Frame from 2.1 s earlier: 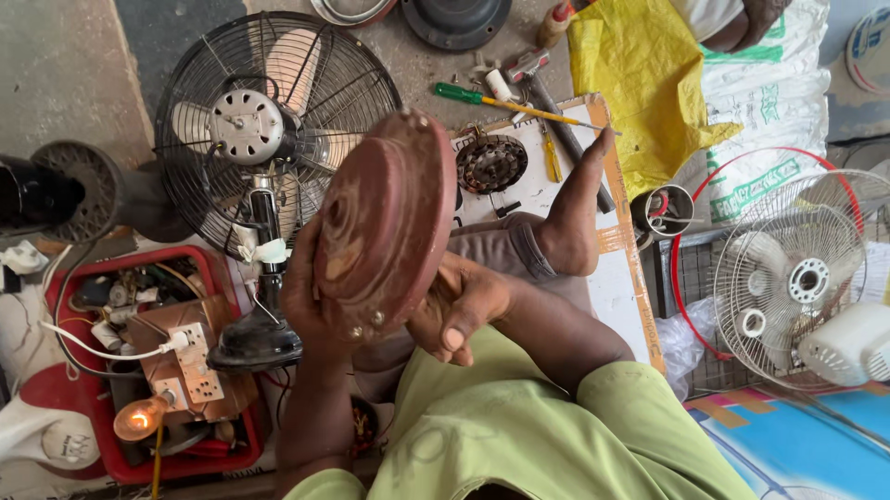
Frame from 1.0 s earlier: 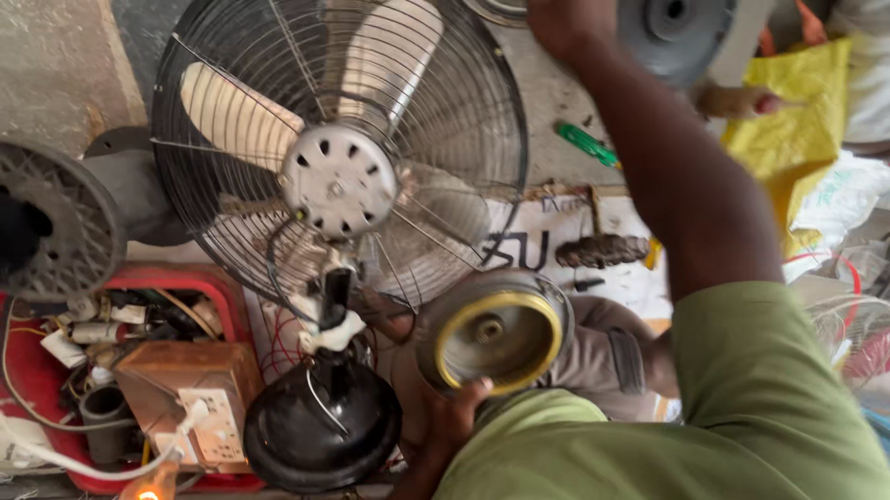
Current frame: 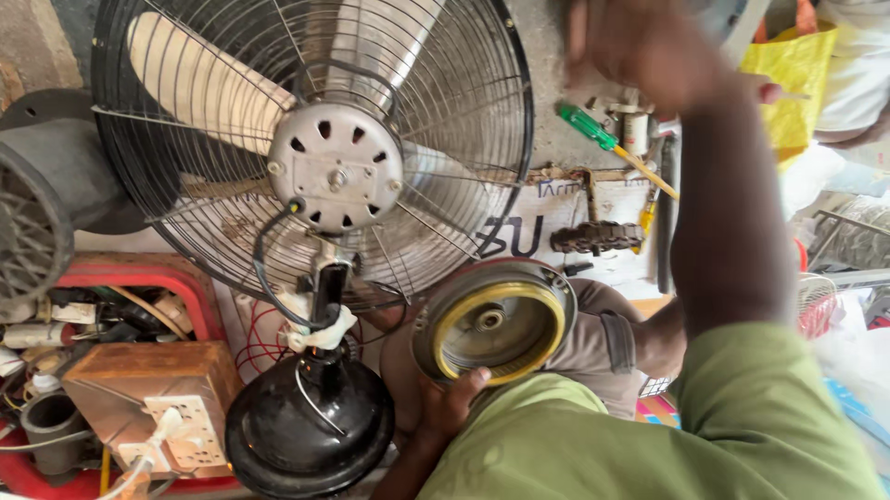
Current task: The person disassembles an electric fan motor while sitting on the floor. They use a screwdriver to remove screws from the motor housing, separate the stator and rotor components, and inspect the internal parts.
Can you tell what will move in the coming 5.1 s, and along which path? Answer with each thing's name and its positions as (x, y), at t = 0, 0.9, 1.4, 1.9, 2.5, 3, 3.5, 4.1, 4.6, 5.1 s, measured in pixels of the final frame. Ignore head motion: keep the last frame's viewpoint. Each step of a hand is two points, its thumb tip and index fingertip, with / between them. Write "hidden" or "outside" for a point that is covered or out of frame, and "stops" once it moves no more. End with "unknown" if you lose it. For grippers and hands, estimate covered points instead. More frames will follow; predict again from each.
reddish-brown motor housing with yellow inner ring: (495, 325) (564, 154) hidden hidden hidden outside stops
white cylindrical capacitor with wires: (634, 132) (620, 125) (633, 135) (654, 92) (665, 81) (694, 52) (719, 125) (653, 200) stops
white electric plug with cord: (168, 422) (168, 422) (168, 422) (168, 422) (168, 422) (168, 422) (162, 355) (146, 335) (190, 408) (190, 371)
left hand: (482, 370)/(471, 338) (476, 197)/(465, 171) unknown
right hand: (597, 70)/(575, 70) (609, 124)/(627, 128) (615, 149)/(640, 125) (624, 124)/(658, 89) (632, 76)/(635, 70) (655, 17)/(665, 31) (776, 132)/(765, 145) (724, 187)/(709, 181) (725, 189)/(711, 184) (726, 191)/(710, 191)

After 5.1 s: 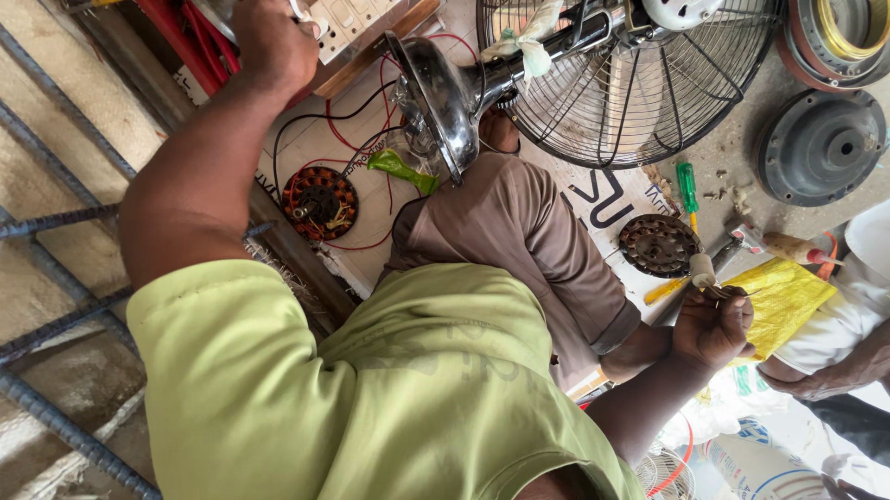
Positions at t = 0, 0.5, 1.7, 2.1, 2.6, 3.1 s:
white cylindrical capacitor with wires: (702, 269) (677, 261) hidden (590, 219) (429, 122) (311, 52)
left hand: (316, 18)/(301, 6) (510, 153)/(504, 126) (579, 200)/(591, 190) (578, 226)/(585, 216) outside outside
right hand: (747, 299)/(737, 293) (713, 286)/(719, 282) (806, 334)/(752, 320) (608, 226)/(610, 219) (726, 303)/(711, 293) (696, 299)/(690, 295)

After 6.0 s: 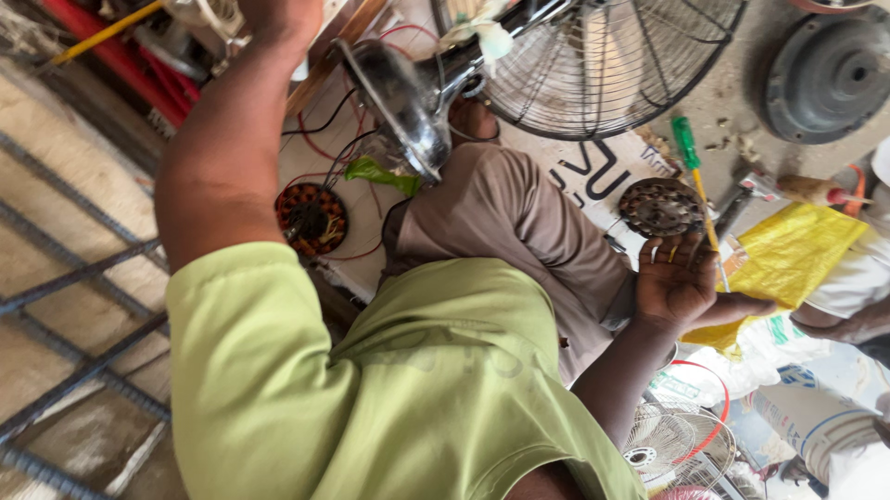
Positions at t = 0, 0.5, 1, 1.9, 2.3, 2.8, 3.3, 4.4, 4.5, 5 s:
white cylindrical capacitor with wires: hidden hidden hidden outside (599, 175) (603, 211) (608, 216) (596, 218) (641, 225) outside
right hand: (717, 259)/(709, 254) (718, 257)/(709, 253) (718, 257)/(710, 252) (685, 245)/(678, 239) (620, 205)/(613, 195) (615, 212)/(604, 210) (625, 218)/(618, 218) (592, 231)/(605, 202) (638, 242)/(657, 221) outside

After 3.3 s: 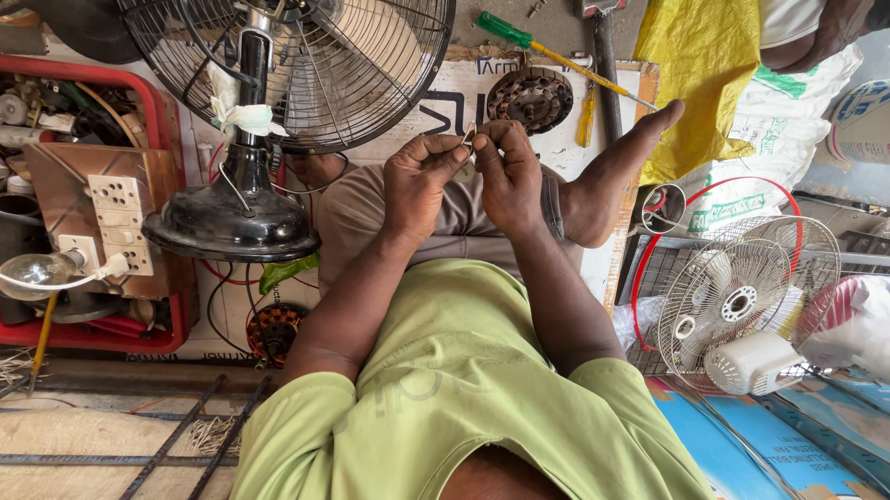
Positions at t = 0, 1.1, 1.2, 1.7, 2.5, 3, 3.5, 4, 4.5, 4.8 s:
white cylindrical capacitor with wires: (469, 147) (458, 155) (504, 128) outside outside outside outside outside (835, 14) outside
left hand: (463, 153)/(460, 142) (435, 103)/(432, 93) (436, 105)/(433, 83) (363, 133)/(359, 124) (367, 140)/(360, 129) (369, 137)/(361, 132) (367, 142)/(363, 133) (371, 143)/(365, 133) (382, 154)/(375, 143) (384, 154)/(377, 142)
right hand: (479, 138)/(477, 141) (468, 169)/(464, 135) (512, 145)/(520, 111) outside outside outside outside outside outside (560, 2)/outside

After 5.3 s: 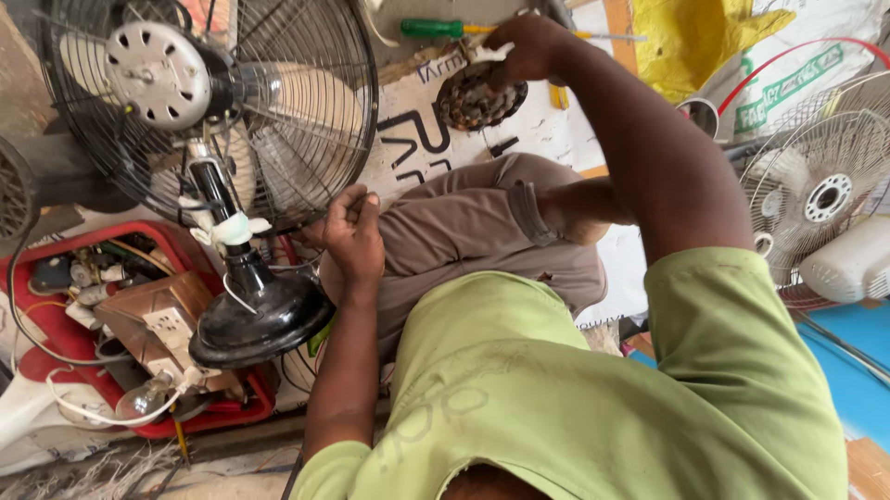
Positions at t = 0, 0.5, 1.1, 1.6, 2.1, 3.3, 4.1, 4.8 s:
white cylindrical capacitor with wires: outside (380, 6) stops
round copper-wound stator with shaft: (481, 96) (439, 97) (415, 158) (429, 145) (477, 124) (502, 101) (502, 93) (512, 100)
left hand: (372, 198)/(363, 188) (404, 172)/(387, 147) (383, 186)/(374, 137) (425, 167)/(408, 129) (497, 166)/(475, 118) (497, 125)/(479, 95) (556, 208)/(546, 128) (548, 200)/(566, 150)
right hand: (483, 81)/(479, 37) (477, 97)/(480, 77) (480, 135)/(453, 126) (475, 148)/(449, 104) (535, 88)/(461, 96) (546, 38)/(480, 68) (554, 19)/(490, 23) (579, 21)/(507, 20)

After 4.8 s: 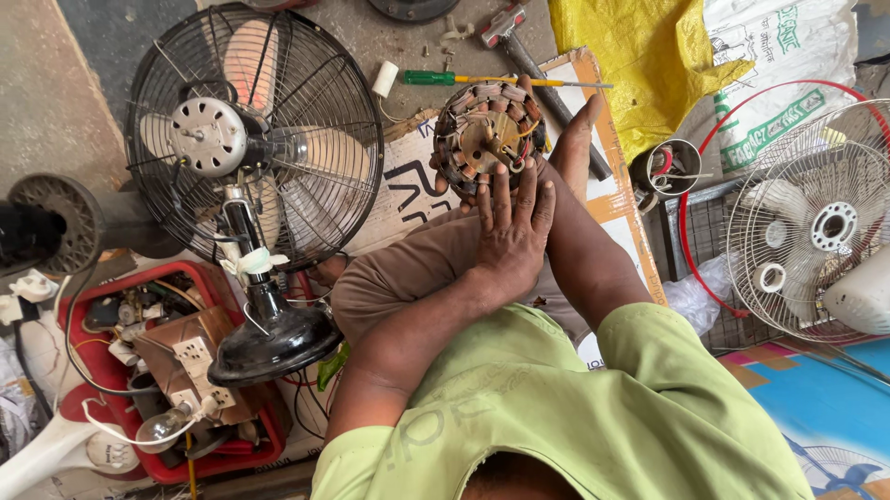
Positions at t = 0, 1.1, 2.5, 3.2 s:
round copper-wound stator with shaft: (488, 137) (497, 131) (466, 114) (493, 103)
left hand: (537, 230)/(547, 183) (537, 232)/(550, 182) (377, 217)/(367, 206) (349, 203)/(361, 204)
right hand: (544, 75)/(483, 79) (579, 78)/(508, 73) (508, 85)/(451, 93) (544, 72)/(473, 73)

